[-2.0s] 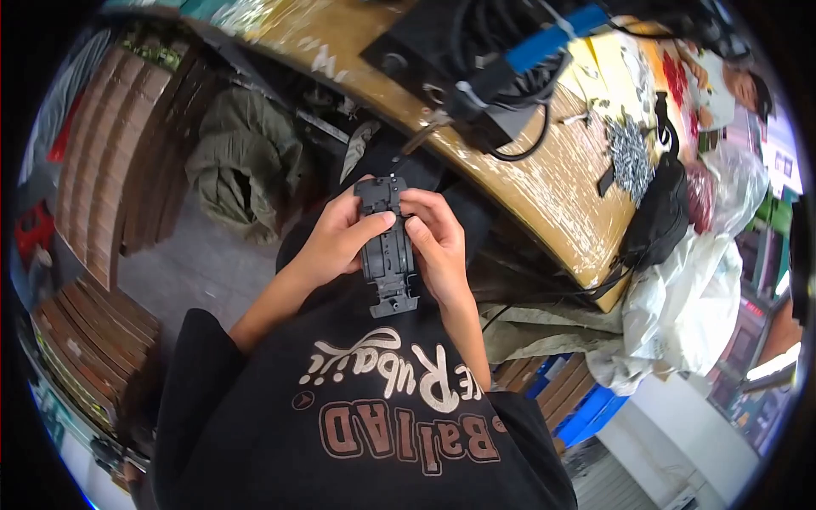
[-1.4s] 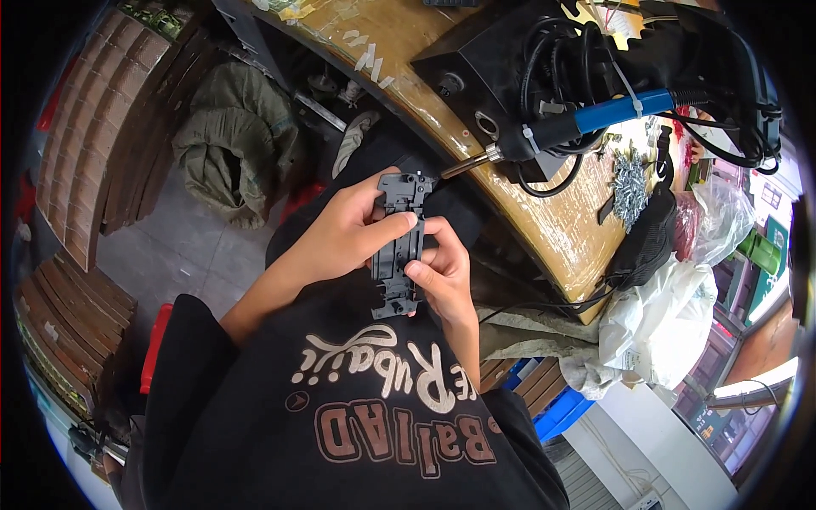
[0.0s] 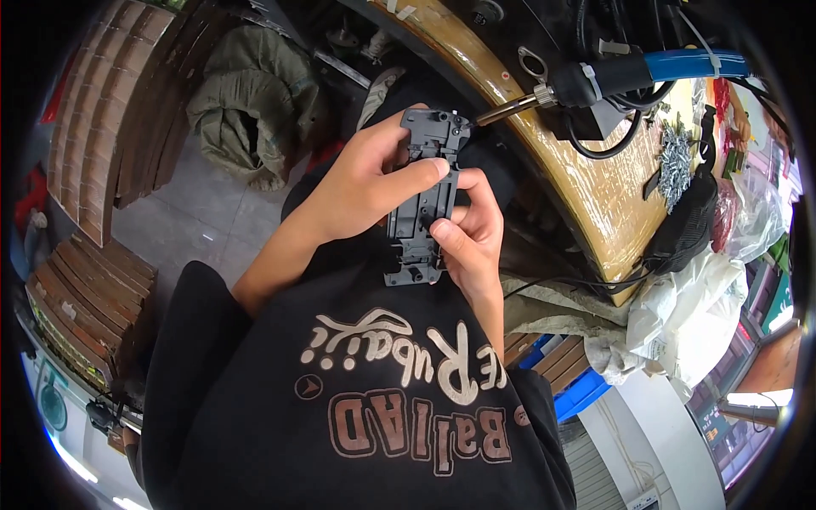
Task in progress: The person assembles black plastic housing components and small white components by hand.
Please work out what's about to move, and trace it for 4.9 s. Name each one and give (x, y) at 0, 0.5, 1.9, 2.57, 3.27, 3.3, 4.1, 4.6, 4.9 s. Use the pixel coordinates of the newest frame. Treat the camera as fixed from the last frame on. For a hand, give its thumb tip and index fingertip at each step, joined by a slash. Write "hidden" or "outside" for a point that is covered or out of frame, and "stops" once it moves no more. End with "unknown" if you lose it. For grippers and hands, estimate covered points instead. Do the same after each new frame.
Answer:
black plastic housing: (425, 198) (428, 192) (408, 194) (415, 196) (414, 171) (419, 173) (565, 344) hidden hidden
left hand: (440, 165)/(437, 151) (441, 157)/(441, 144) (422, 167)/(428, 137) (429, 168)/(434, 141) (428, 157)/(425, 139) (428, 155)/(422, 139) (407, 115)/(396, 129) (405, 115)/(395, 127) (400, 115)/(397, 128)
right hand: (431, 219)/(441, 184) (434, 210)/(443, 177) (414, 210)/(424, 186) (421, 211)/(431, 185) (421, 192)/(433, 171) (422, 188)/(434, 169) (564, 335)/(565, 346) (503, 290)/(508, 295) (617, 326)/(632, 325)

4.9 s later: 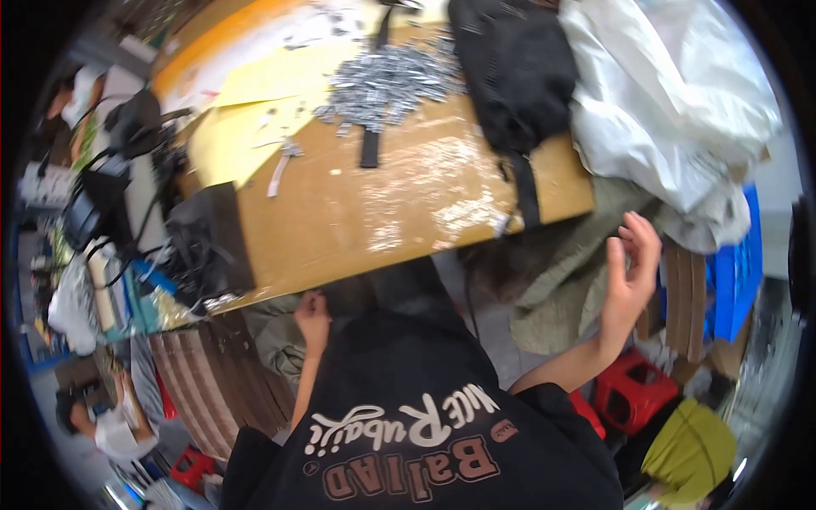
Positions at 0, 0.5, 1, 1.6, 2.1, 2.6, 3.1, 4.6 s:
black plastic housing: hidden hidden hidden hidden (331, 258) (378, 196) (373, 187) (346, 206)
left hand: (319, 293)/(325, 300) (148, 357)/(162, 356) (134, 205)/(136, 161) (94, 229)/(89, 212) (323, 257)/(323, 248) (378, 189)/(369, 193) (394, 207)/(377, 180) (360, 216)/(356, 195)
right hand: (615, 241)/(631, 217) (444, 125)/(438, 94) (438, 122)/(425, 108) (428, 128)/(427, 119) (424, 142)/(427, 132) (424, 139)/(433, 135) (437, 122)/(441, 126) (425, 199)/(404, 190)

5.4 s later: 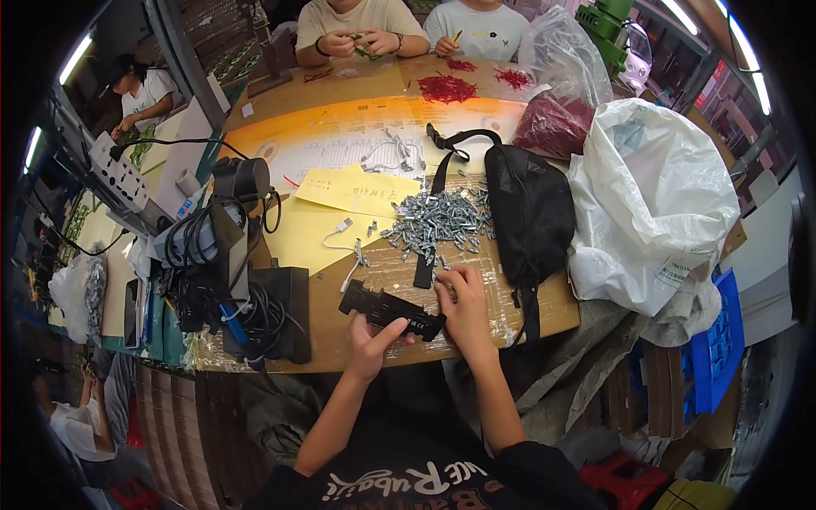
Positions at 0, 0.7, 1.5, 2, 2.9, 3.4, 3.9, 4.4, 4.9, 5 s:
small silver-white component: hidden hidden (458, 290) (457, 292) (455, 295) (457, 296) (450, 300) (443, 304) (439, 309) (438, 311)
right hand: (440, 290)/(444, 271) (448, 284)/(450, 279) (457, 295)/(457, 283) (462, 296)/(462, 287) (461, 299)/(459, 288) (464, 296)/(462, 290) (462, 305)/(461, 292) (453, 311)/(450, 303) (446, 313)/(460, 303) (446, 314)/(460, 304)

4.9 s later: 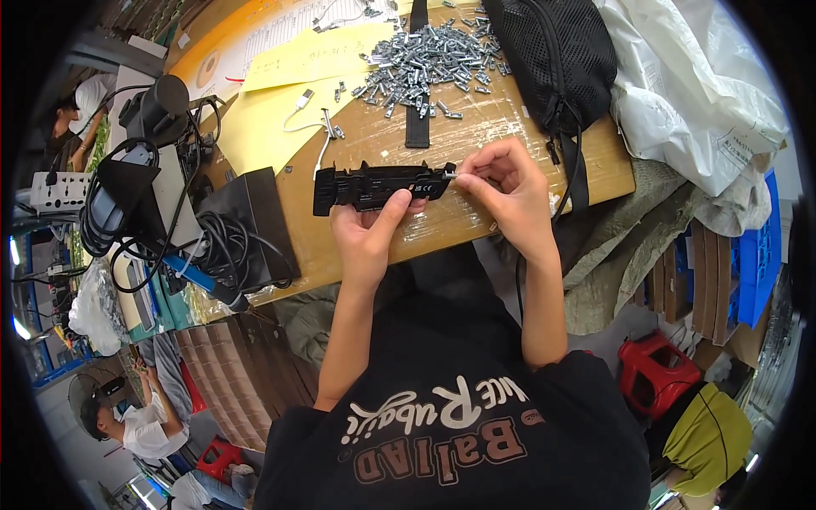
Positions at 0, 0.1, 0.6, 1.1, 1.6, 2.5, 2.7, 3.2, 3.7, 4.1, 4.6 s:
black plastic housing: (383, 186) (382, 185) (386, 194) (406, 212) (404, 244) (393, 321) (353, 355) (331, 352) (328, 351) stops
small silver-white component: (450, 176) (450, 178) (448, 174) hidden hidden hidden hidden hidden (301, 311) stops
left hand: (403, 194)/(402, 181) (403, 195)/(402, 181) (405, 197)/(396, 184) (399, 197)/(407, 186) (409, 200)/(413, 151) (398, 309)/(384, 286) (342, 330)/(332, 316) (310, 332)/(300, 318) stops
right hand: (461, 179)/(478, 163) (461, 181)/(478, 165) (459, 185)/(457, 162) (471, 188)/(464, 171) (444, 186)/(432, 176) (407, 308)/(400, 268) (380, 370)/(368, 346) (343, 358)/(327, 319) (338, 357)/(322, 322) (337, 357)/(320, 321) (340, 349)/(326, 310)

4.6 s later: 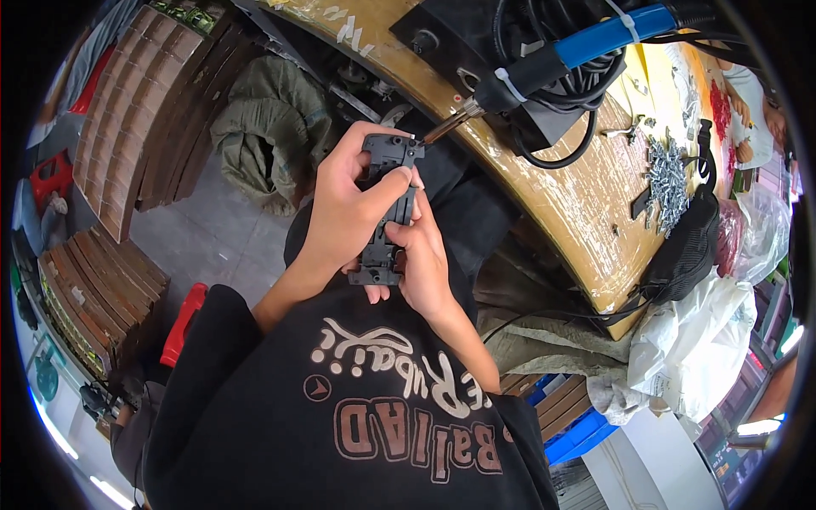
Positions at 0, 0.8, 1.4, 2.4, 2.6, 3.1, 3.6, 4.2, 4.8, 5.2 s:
black plastic housing: (386, 210) (389, 208) (387, 208) (388, 205) (385, 204) (381, 206) (383, 214) (387, 214) (385, 208) (459, 223)
left hand: (405, 173)/(403, 145) (408, 169)/(408, 139) (409, 168)/(407, 140) (411, 164)/(409, 136) (408, 163)/(406, 135) (400, 167)/(401, 139) (405, 177)/(403, 146) (406, 176)/(407, 145) (405, 168)/(401, 141) (427, 187)/(427, 163)
right hand: (394, 228)/(404, 166) (398, 226)/(396, 168) (394, 229)/(396, 163) (396, 226)/(400, 162) (393, 224)/(396, 161) (387, 227)/(383, 166) (389, 234)/(392, 171) (393, 233)/(399, 169) (393, 221)/(388, 179) (456, 253)/(457, 246)

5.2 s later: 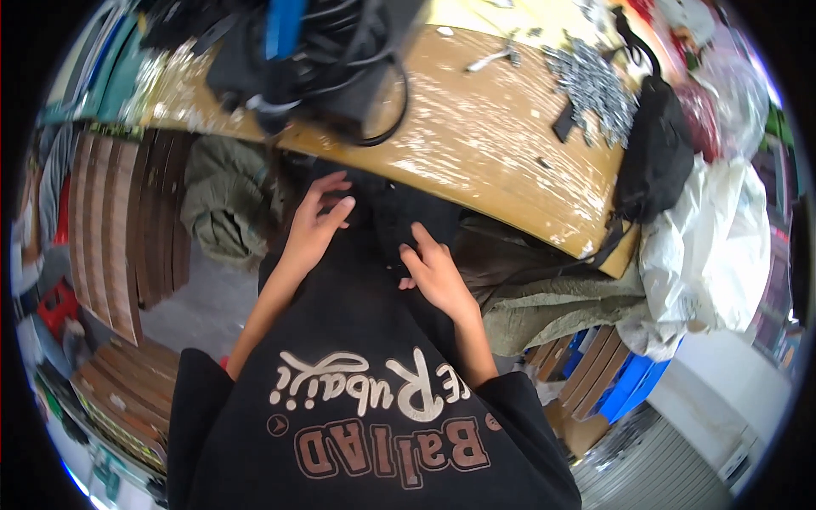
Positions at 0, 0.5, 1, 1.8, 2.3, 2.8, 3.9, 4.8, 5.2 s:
black plastic housing: (395, 223) (579, 331) hidden hidden hidden hidden hidden hidden hidden
black plastic housing: hidden hidden hidden hidden hidden hidden (576, 182) (526, 116) (521, 141)
small silver-white component: (542, 162) (542, 162) (542, 162) (547, 153) hidden hidden (595, 174) (573, 159) (570, 164)
left hand: (349, 203)/(345, 180) (333, 170)/(335, 166) (327, 166)/(330, 163) (97, 166)/(97, 165) (141, 11)/outside unknown
right hand: (402, 252)/(404, 245) (570, 328)/(578, 320) (548, 307)/(551, 306) (543, 157)/(548, 153) (556, 158)/(563, 154) (561, 159)/(562, 148) (589, 178)/(596, 164) (563, 166)/(575, 163) (564, 168)/(572, 167)

